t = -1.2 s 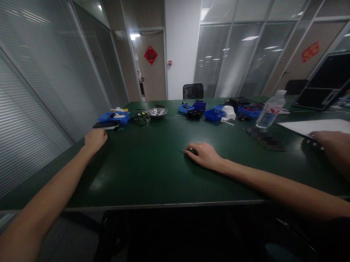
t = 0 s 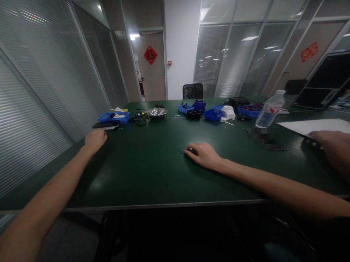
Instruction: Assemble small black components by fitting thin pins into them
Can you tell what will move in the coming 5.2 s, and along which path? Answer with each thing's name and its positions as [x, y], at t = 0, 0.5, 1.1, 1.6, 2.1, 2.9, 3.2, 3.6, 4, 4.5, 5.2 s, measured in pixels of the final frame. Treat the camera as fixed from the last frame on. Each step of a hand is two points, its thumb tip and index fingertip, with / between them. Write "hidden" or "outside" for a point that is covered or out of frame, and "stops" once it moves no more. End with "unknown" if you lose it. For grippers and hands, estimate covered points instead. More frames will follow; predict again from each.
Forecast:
small black tool with thin metal tip: [191, 151] [192, 151] [192, 151] [192, 151] [191, 151] [191, 153] [191, 154] [190, 155] [190, 156] [188, 158] [192, 150]
small black component: hidden hidden hidden [105, 136] [123, 138] [172, 154] [172, 154] [173, 155] [173, 155] [175, 157] [176, 157]
left hand: [107, 136]/[105, 138] [107, 136]/[104, 138] [107, 137]/[105, 138] [106, 138]/[104, 138] [125, 139]/[124, 139] [175, 158]/[176, 152] [175, 157]/[175, 155] [175, 158]/[176, 155] [176, 158]/[175, 156] [178, 161]/[178, 158] [178, 161]/[180, 155]
right hand: [186, 152]/[186, 151] [186, 152]/[186, 151] [186, 152]/[186, 152] [186, 153]/[186, 151] [186, 152]/[186, 151] [186, 154]/[185, 153] [186, 156]/[184, 155] [185, 158]/[183, 156] [185, 158]/[183, 156] [184, 161]/[182, 158] [187, 151]/[187, 150]

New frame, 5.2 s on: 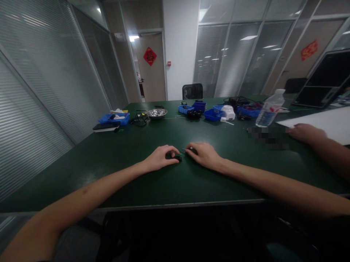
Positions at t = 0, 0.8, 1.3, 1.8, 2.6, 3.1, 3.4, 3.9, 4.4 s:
small black component: [176, 157] [148, 138] [116, 134] [114, 133] hidden hidden hidden hidden hidden
left hand: [179, 162]/[180, 155] [148, 141]/[149, 139] [115, 137]/[116, 134] [114, 138]/[115, 135] [116, 137]/[116, 135] [115, 138]/[115, 137] [114, 137]/[113, 135] [111, 137]/[113, 135] [110, 135]/[113, 133]

